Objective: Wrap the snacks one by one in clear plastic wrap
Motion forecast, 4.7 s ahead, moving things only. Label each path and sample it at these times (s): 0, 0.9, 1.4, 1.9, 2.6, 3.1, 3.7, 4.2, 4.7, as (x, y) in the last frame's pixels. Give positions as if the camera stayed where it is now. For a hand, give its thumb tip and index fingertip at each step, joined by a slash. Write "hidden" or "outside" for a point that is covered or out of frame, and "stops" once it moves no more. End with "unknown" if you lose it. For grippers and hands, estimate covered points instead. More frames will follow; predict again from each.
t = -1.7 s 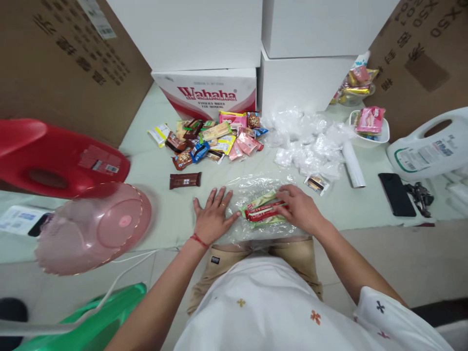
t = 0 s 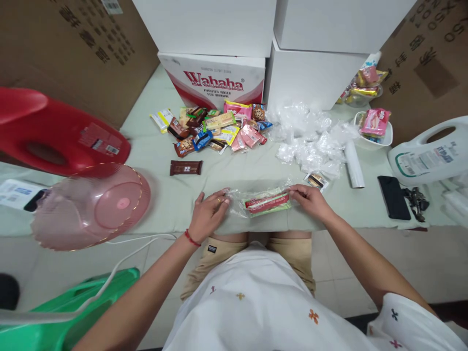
bunch of red and green snack sticks: (268, 203) (274, 202) (273, 199) (266, 200) (263, 198) (264, 197) (263, 195) (267, 195) (262, 195)
clear plastic wrap sheet: (260, 203) (262, 199) (261, 196) (261, 196) (260, 194) (261, 193) (258, 187) (262, 189) (254, 181)
left hand: (227, 201)/(230, 204) (263, 210)/(272, 204) (263, 207)/(269, 202) (255, 209)/(259, 207) (245, 175)/(244, 180) (258, 184)/(261, 182) (237, 162)/(236, 165) (258, 197)/(265, 193) (258, 196)/(264, 194)
right hand: (290, 191)/(285, 191) (287, 185)/(281, 174) (286, 174)/(285, 176) (284, 210)/(279, 213) (284, 207)/(279, 210) (284, 207)/(281, 211) (285, 206)/(281, 210) (286, 208)/(282, 211) (256, 182)/(259, 178)

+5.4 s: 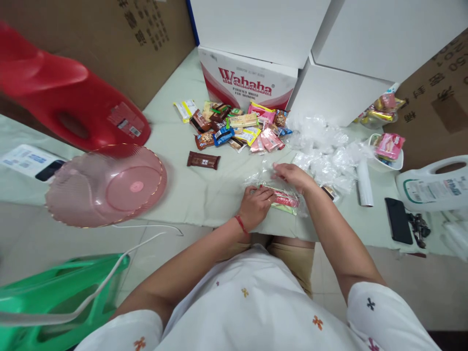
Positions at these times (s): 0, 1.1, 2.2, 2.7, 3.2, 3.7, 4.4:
clear plastic wrap sheet: (273, 191) (274, 195) (279, 199) (278, 198) (280, 199) (285, 194) (281, 198)
left hand: (273, 199)/(278, 198) (239, 189)/(235, 179) (269, 196)/(269, 187) (273, 200)/(279, 196) (273, 193)/(274, 187) (284, 193)/(287, 182) (282, 198)/(269, 186)
right hand: (272, 165)/(275, 172) (246, 206)/(243, 196) (303, 198)/(306, 193) (284, 200)/(281, 201) (289, 201)/(283, 201) (300, 198)/(284, 195) (292, 196)/(287, 191)

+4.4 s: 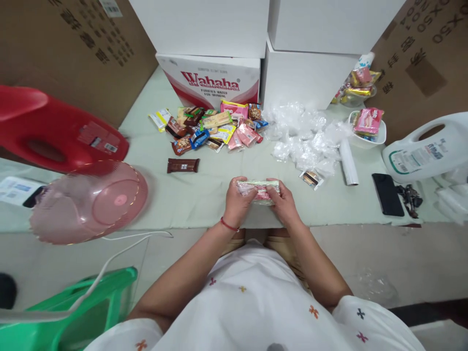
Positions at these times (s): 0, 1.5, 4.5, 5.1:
bunch of red and green snack sticks: (260, 190) (275, 186) (370, 96) (370, 96)
clear plastic wrap sheet: (260, 190) (275, 186) (370, 96) (370, 96)
pink translucent bowl: (89, 202) (89, 202) (89, 202) (114, 200)
left hand: (259, 189)/(247, 180) (272, 198)/(276, 194) (221, 203)/(222, 197) (157, 204)/(156, 203)
right hand: (268, 186)/(266, 182) (277, 182)/(279, 179) (372, 100)/(373, 101) (351, 192)/(352, 191)

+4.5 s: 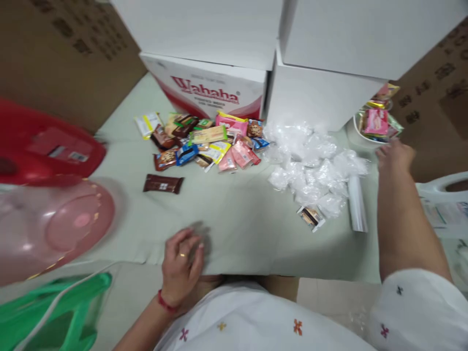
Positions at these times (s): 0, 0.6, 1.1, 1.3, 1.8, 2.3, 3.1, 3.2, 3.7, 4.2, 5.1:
pink translucent bowl: (48, 226) (62, 234) (280, 231) (347, 186) (380, 169) (383, 175) stops
small brown and white snack packet: (311, 216) (311, 216) (311, 216) (311, 216) (311, 216) (283, 228) (237, 158) stops
crumpled clear plastic wrap piece: hidden hidden hidden hidden hidden hidden (322, 152) (337, 173) (256, 194) (248, 195) (252, 191)
left hand: (198, 244)/(199, 238) (115, 245)/(117, 238) (259, 278)/(269, 279) (256, 258)/(271, 247) (200, 248)/(204, 240) (200, 247)/(205, 237) (198, 246)/(203, 241) (205, 240)/(209, 236) (247, 191)/(243, 195) (248, 198)/(246, 200) (237, 181)/(233, 184)
right hand: (395, 135)/(396, 138) (358, 253)/(359, 250) (297, 285)/(286, 271) (345, 237)/(339, 230) (379, 179)/(376, 181) (287, 239)/(288, 223) (327, 159)/(326, 157) (327, 170)/(331, 170) (271, 203)/(279, 202) (254, 195)/(255, 187) (265, 195)/(269, 192)

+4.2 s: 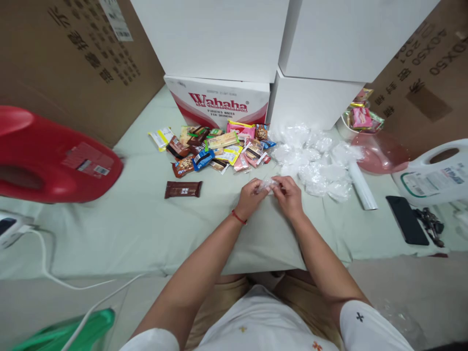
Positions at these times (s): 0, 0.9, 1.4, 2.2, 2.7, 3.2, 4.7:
left hand: (269, 187)/(265, 191) (257, 174)/(251, 178) (260, 175)/(254, 179) (279, 194)/(276, 196) (269, 182)/(266, 186) (268, 182)/(263, 184) (273, 189)/(265, 174)
right hand: (274, 184)/(272, 178) (283, 183)/(285, 182) (283, 187)/(279, 192) (278, 186)/(279, 190) (273, 190)/(275, 186) (285, 181)/(282, 182) (285, 180)/(284, 180)

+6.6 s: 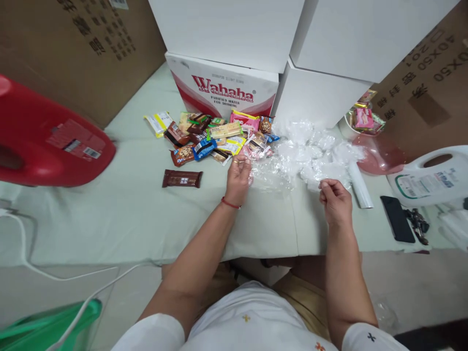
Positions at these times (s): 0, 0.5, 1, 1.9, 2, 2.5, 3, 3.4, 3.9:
crumpled clear plastic wrap piece: (274, 175) (281, 186) (282, 188) (288, 189) (291, 192) (291, 199) (283, 193) (291, 213) (290, 220)
left hand: (252, 159)/(246, 163) (260, 167)/(253, 168) (259, 166)/(252, 166) (259, 164)/(251, 167) (260, 166)/(252, 168) (261, 168)/(254, 170) (263, 168)/(254, 171) (258, 163)/(252, 168) (295, 209)/(283, 203)
right hand: (322, 181)/(322, 180) (305, 180)/(306, 180) (308, 197)/(308, 195) (330, 208)/(331, 211) (333, 214)/(333, 217) (338, 215)/(337, 217) (285, 213)/(283, 208) (300, 199)/(295, 197) (290, 192)/(292, 191)

